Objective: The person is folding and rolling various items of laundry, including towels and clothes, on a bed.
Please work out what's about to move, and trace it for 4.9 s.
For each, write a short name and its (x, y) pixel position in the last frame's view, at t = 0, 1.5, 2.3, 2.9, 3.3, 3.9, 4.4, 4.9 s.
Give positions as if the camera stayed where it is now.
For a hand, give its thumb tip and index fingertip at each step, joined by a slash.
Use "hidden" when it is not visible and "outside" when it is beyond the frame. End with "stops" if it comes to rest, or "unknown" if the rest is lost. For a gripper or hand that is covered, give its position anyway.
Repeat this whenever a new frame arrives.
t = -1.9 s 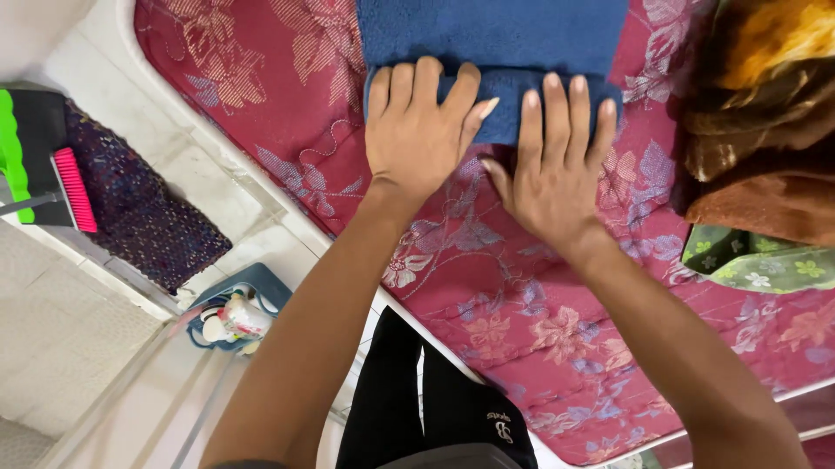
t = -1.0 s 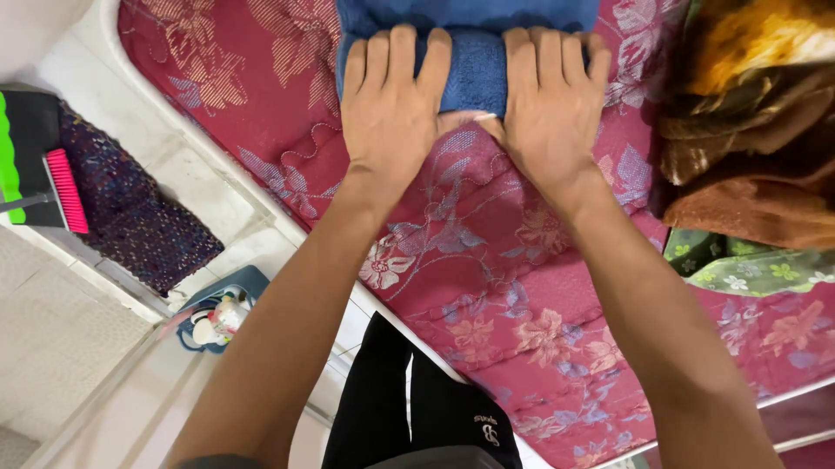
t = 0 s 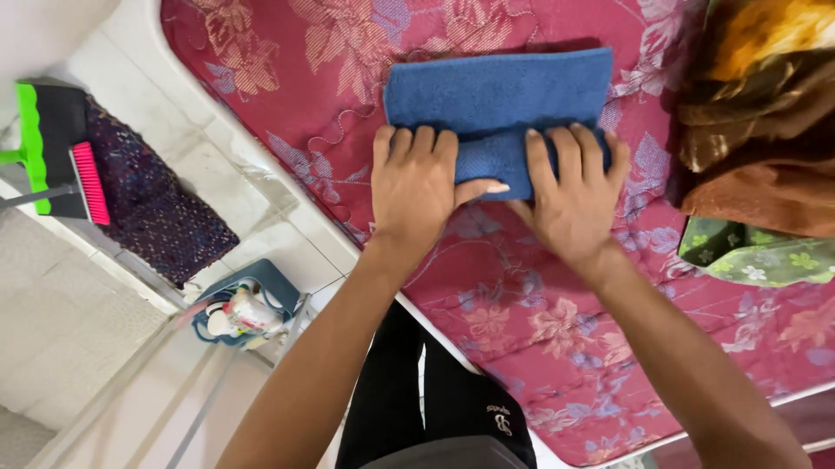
dark blue towel: (497, 130) (523, 111) outside outside outside outside outside outside
left hand: (504, 193)/(445, 161) (504, 153)/(468, 23) (431, 327)/(340, 260) outside outside outside outside outside
right hand: (499, 193)/(532, 134) (500, 147)/(552, 56) (501, 347)/(531, 270) outside outside outside outside outside

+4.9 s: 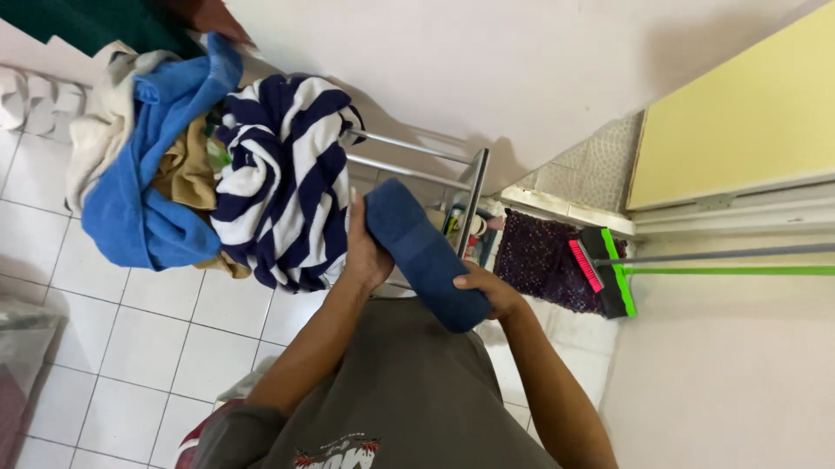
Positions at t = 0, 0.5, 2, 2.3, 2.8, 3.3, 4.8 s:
dark blue towel: (424, 255) (384, 192) (409, 162) (409, 167) (400, 174) (392, 121) (392, 121)
light blue towel with floral band: (144, 169) (144, 169) (144, 169) (144, 169) (144, 169) (144, 169) (210, 166)
left hand: (350, 196)/(401, 195) (330, 181)/(337, 182) (424, 219)/(387, 177) (420, 221)/(388, 181) (351, 202)/(346, 189) (144, 118)/(136, 112) (247, 203)/(256, 160)
right hand: (458, 280)/(435, 264) (433, 174)/(429, 176) (408, 120)/(421, 105) (412, 121)/(425, 108) (427, 156)/(447, 146) (216, 116)/(215, 106) (295, 151)/(292, 144)

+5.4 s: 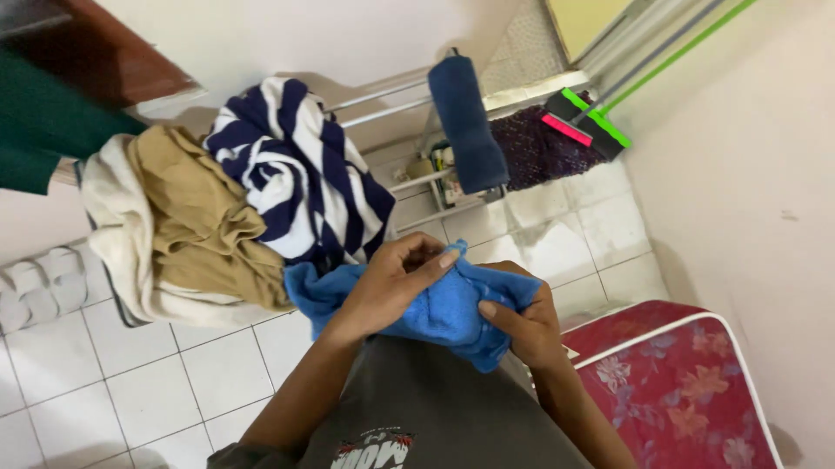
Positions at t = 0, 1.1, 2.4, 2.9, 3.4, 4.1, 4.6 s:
light blue towel with floral band: (437, 307) (615, 274) (624, 397) outside outside (609, 441) (531, 405)
left hand: (445, 252)/(446, 260) (658, 217)/(658, 204) (639, 299)/(617, 288) outside outside (561, 358)/(550, 343) (455, 316)/(447, 301)
right hand: (486, 306)/(474, 275) (659, 330)/(653, 321) outside outside outside outside outside

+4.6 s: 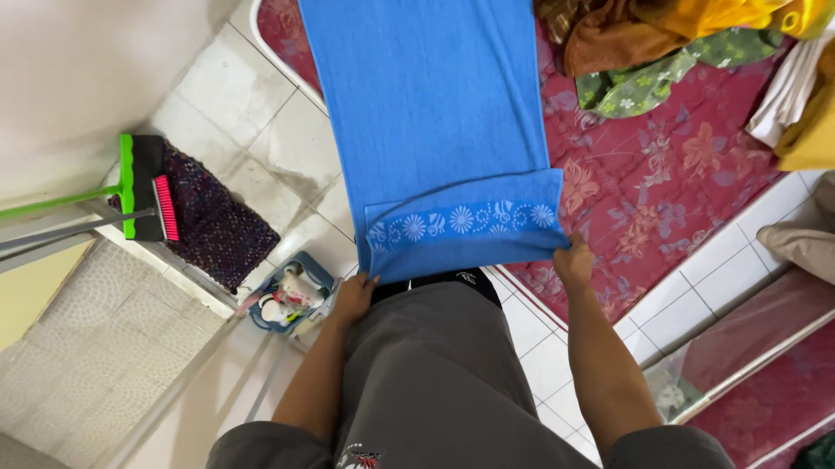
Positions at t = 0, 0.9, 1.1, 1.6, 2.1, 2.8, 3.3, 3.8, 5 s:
light blue towel with floral band: (437, 124) (484, 139) (485, 117) (487, 77) (456, 28) (448, 4) (442, 11) (439, 13) (431, 4)
left hand: (377, 277)/(369, 285) (491, 176)/(494, 155) (539, 197)/(529, 190) (431, 124)/(414, 128) outside outside outside outside outside
right hand: (565, 247)/(564, 241) (578, 167)/(586, 169) (600, 165)/(599, 159) (646, 42)/(646, 40) outside outside outside outside outside

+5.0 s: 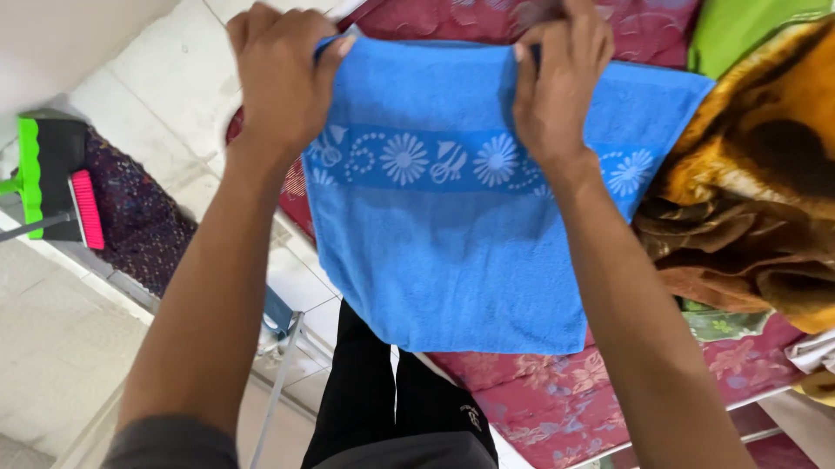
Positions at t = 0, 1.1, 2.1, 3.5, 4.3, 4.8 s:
light blue towel with floral band: (457, 195) (484, 178) (506, 182) (474, 231) (465, 299) (470, 297)
left hand: (345, 46)/(331, 49) (356, 43)/(339, 47) (352, 223)/(337, 213) (323, 359)/(313, 364) (314, 419)/(300, 398) (282, 325)/(272, 298)
right hand: (525, 54)/(532, 44) (498, 20)/(511, 11) (462, 243)/(492, 214) (601, 341)/(600, 344) (588, 396)/(591, 393) (655, 307)/(653, 296)

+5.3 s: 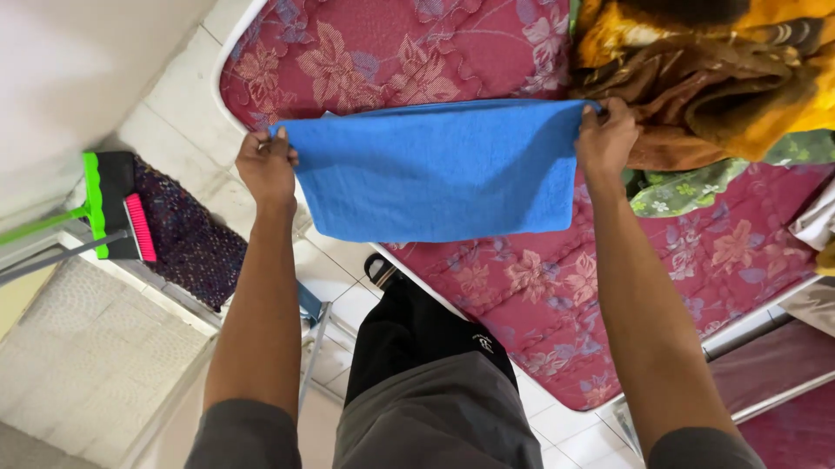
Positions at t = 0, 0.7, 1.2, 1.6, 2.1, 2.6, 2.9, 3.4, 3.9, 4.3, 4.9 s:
light blue towel with floral band: (433, 172) (440, 177) (407, 117) (429, 156) (442, 201) (442, 197) (442, 206) (431, 185) (430, 134) (430, 139) (442, 94)
left hand: (282, 130)/(280, 136) (341, 162)/(333, 138) (279, 183)/(272, 171) (310, 223)/(315, 210) (336, 269)/(337, 248) (353, 262)/(348, 237) (406, 269)/(390, 228) (265, 154)/(272, 137) (246, 38)/(229, 23) (283, 128)/(271, 130) (196, 84)/(211, 120)
right hand: (588, 107)/(592, 110) (530, 131)/(531, 100) (595, 166)/(606, 157) (528, 241)/(528, 227) (535, 282)/(538, 266) (544, 254)/(543, 246) (572, 228)/(572, 223) (614, 118)/(616, 110) (611, 37)/(616, 34) (566, 131)/(583, 126) (681, 82)/(682, 89)

